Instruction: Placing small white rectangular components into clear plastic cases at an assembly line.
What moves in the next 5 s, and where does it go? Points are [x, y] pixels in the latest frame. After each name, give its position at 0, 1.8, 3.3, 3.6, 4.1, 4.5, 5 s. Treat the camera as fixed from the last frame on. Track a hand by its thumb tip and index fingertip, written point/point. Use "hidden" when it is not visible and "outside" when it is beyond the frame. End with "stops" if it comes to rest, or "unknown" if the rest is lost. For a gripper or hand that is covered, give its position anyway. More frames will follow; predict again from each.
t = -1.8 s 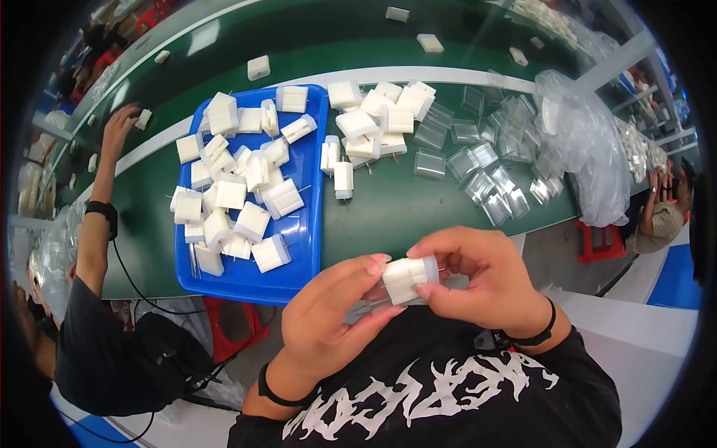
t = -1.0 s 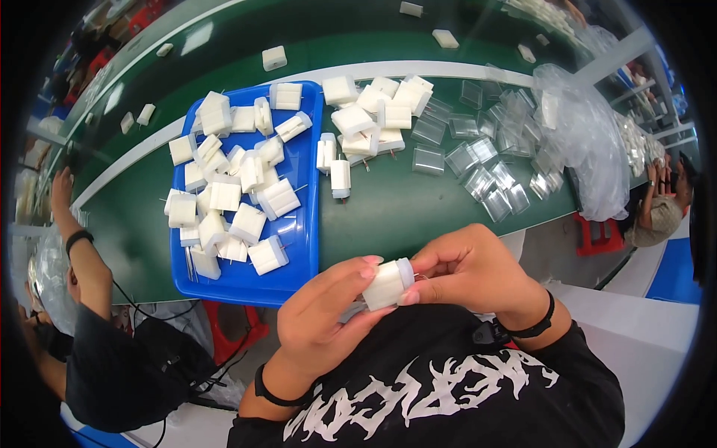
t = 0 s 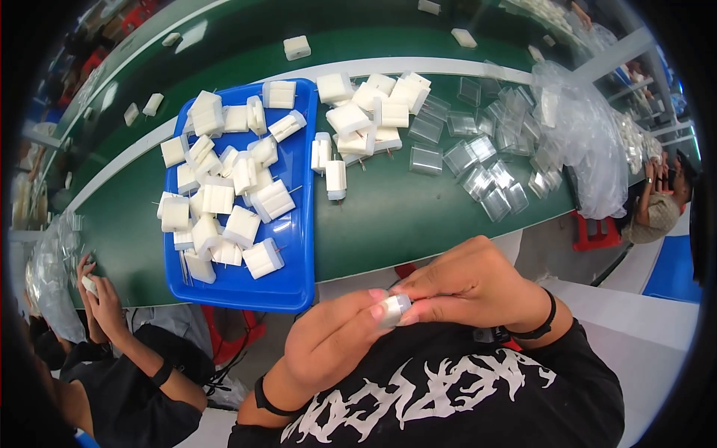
white charger plug: [392, 310] [375, 284] [355, 330] [362, 340] [331, 285] [357, 308] [358, 318]
clear plastic case: [387, 312] [371, 286] [356, 332] [362, 342] [331, 288] [357, 311] [358, 321]
left hand: [382, 329]/[387, 310] [378, 304]/[372, 262] [373, 347]/[331, 296] [378, 358]/[341, 310] [342, 297]/[331, 244] [368, 346]/[324, 282] [380, 352]/[328, 303]
right hand: [412, 317]/[404, 298] [407, 300]/[403, 283] [385, 353]/[351, 296] [386, 360]/[354, 309] [361, 323]/[340, 265] [380, 335]/[357, 278] [385, 347]/[356, 292]

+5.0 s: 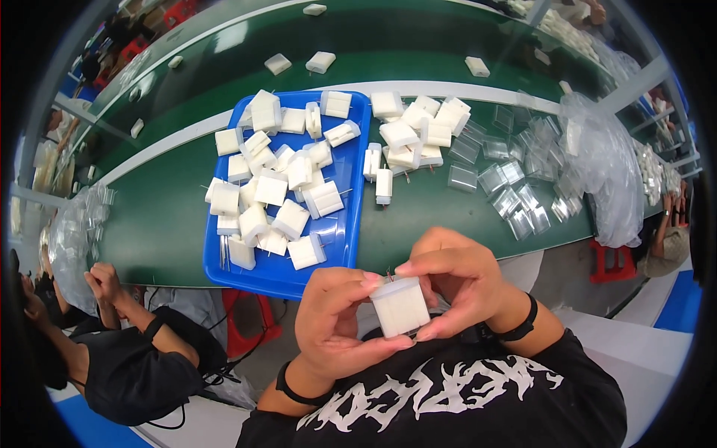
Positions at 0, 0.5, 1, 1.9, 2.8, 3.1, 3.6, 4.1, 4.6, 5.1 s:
white charger plug: [400, 307] [411, 303] [411, 291] [406, 282] [353, 35] stops
clear plastic case: [400, 309] [411, 306] [411, 293] [406, 285] [353, 35] stops
white charger plug: [320, 63] [320, 63] [320, 63] [320, 63] [400, 53] [407, 53] [465, 264] [494, 255] [562, 235] [558, 264]
clear plastic case: [463, 178] [463, 178] [463, 178] [463, 178] [463, 178] [463, 178] [463, 178] [463, 178] [464, 179] [453, 216]
left hand: [412, 344]/[376, 289] [410, 336]/[375, 292] [407, 323]/[382, 272] [404, 311]/[388, 266] [368, 311]/[363, 301] [360, 316]/[352, 303] [428, 281]/[431, 249] [454, 272]/[455, 246] [467, 213]/[475, 179] [452, 239]/[453, 211]
right hand: [418, 339]/[402, 282] [419, 333]/[405, 274] [424, 319]/[419, 281] [425, 304]/[423, 284] [418, 61]/[401, 52] [419, 63]/[406, 58] [450, 278]/[443, 256] [478, 286]/[462, 247] [511, 249]/[509, 224] [510, 274]/[515, 255]

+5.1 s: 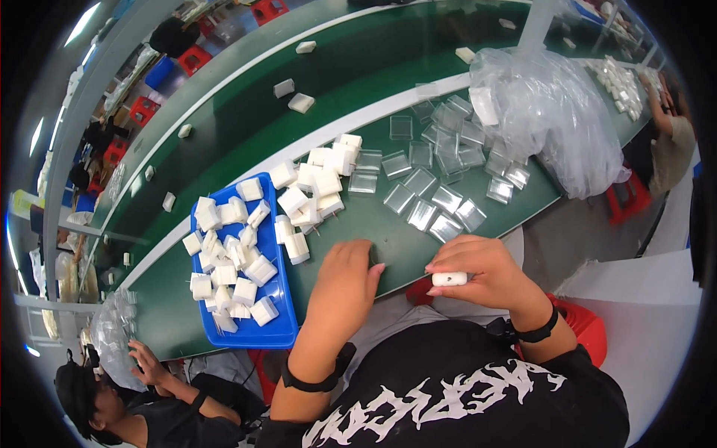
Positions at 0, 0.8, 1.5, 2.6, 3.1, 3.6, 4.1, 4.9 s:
white charger plug: [449, 279] [340, 336] hidden [284, 348] [305, 335] [314, 332] [321, 333] [333, 331]
clear plastic case: [357, 252] [332, 334] [331, 338] [335, 341] [323, 347] [325, 342] [330, 344] [342, 331]
left hand: [376, 268]/[367, 243] [352, 346]/[332, 308] [358, 339]/[321, 315] [354, 355]/[333, 322] [350, 353]/[315, 334] [355, 349]/[317, 335] [361, 354]/[323, 336] [349, 348]/[339, 313]
right hand: [435, 288]/[434, 268] [366, 333]/[351, 322] [344, 335]/[328, 322] [366, 354]/[346, 344] [348, 338]/[336, 311] [352, 332]/[344, 314] [350, 331]/[350, 318] [361, 334]/[360, 317]

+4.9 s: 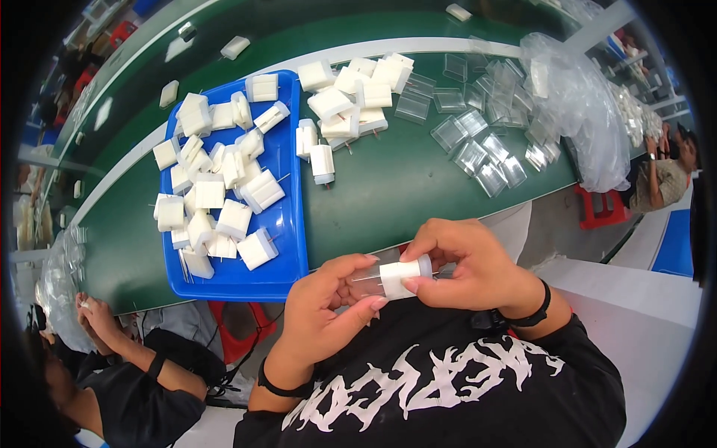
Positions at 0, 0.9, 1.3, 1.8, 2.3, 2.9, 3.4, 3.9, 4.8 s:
white charger plug: [404, 278] [399, 270] [403, 275] [396, 281] [405, 293] [376, 274] [395, 283] [402, 300] [396, 257]
clear plastic case: [373, 281] [372, 280] [376, 281] [389, 285] [399, 294] [366, 280] [387, 286] [397, 302] [396, 263]
left hand: [379, 304]/[369, 258] [384, 302]/[365, 259] [389, 307]/[370, 267] [390, 301]/[386, 275] [386, 317]/[397, 300] [385, 296]/[362, 249] [392, 300]/[393, 268] [398, 317]/[402, 284] [402, 291]/[368, 213]
right hand: [410, 285]/[410, 263] [419, 289]/[400, 241] [410, 286]/[397, 251] [413, 289]/[400, 269] [419, 309]/[405, 281] [435, 282]/[414, 232] [425, 294]/[423, 276] [435, 313]/[437, 303] [410, 287]/[403, 221]

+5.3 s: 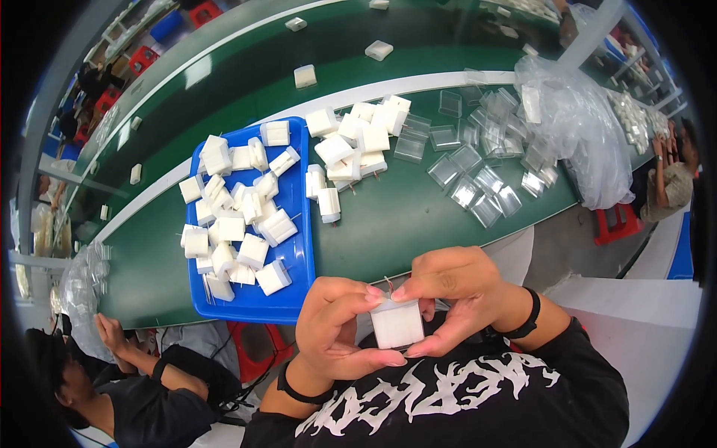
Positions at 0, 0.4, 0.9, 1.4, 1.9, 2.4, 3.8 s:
white charger plug: [397, 323] [391, 310] [387, 307] [368, 281] [390, 308] [384, 290] [394, 298]
clear plastic case: [397, 325] [391, 312] [387, 309] [369, 283] [390, 310] [384, 292] [394, 298]
left hand: [407, 360]/[376, 299] [401, 353]/[368, 288] [392, 348]/[362, 289] [341, 297]/[348, 251] [384, 338]/[357, 293] [376, 319]/[346, 280] [387, 326]/[367, 281]
right hand: [407, 347]/[395, 296] [406, 341]/[387, 281] [401, 337]/[383, 285] [386, 309]/[368, 257] [403, 328]/[383, 286] [399, 313]/[385, 289] [408, 325]/[385, 280]

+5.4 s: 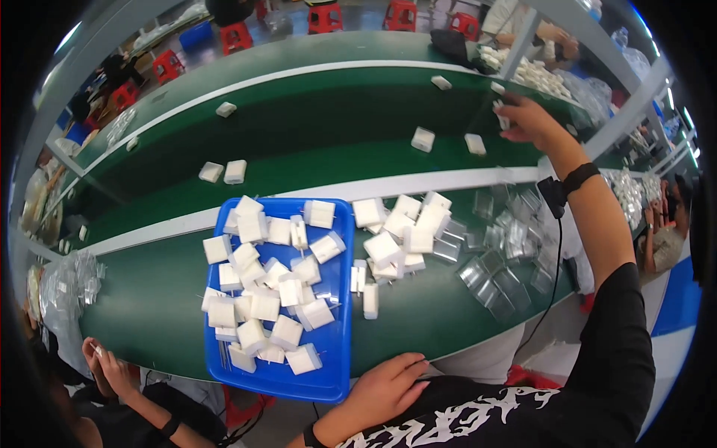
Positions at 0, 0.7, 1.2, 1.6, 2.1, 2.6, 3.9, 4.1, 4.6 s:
white charger plug: [502, 115] [523, 356] [574, 330] [591, 325] [584, 345] [556, 374] [535, 375] [533, 376] [540, 371]
clear plastic case: [503, 307] [503, 307] [503, 307] [497, 308] [493, 354] [486, 377] [470, 378] [469, 378] [481, 378]
left hand: [424, 386]/[426, 364] [466, 364]/[443, 309] [492, 348]/[474, 303] [487, 336]/[502, 311] [482, 361]/[495, 347] [478, 386]/[492, 365] [475, 393]/[472, 367] [471, 392]/[468, 367] [475, 391]/[485, 374]
right hand: [499, 109]/[502, 98] [471, 365]/[441, 332] [515, 326]/[501, 309] [550, 324]/[543, 309] [525, 348]/[530, 334] [501, 381]/[507, 368] [497, 384]/[497, 375] [496, 387]/[496, 378] [500, 383]/[504, 366]

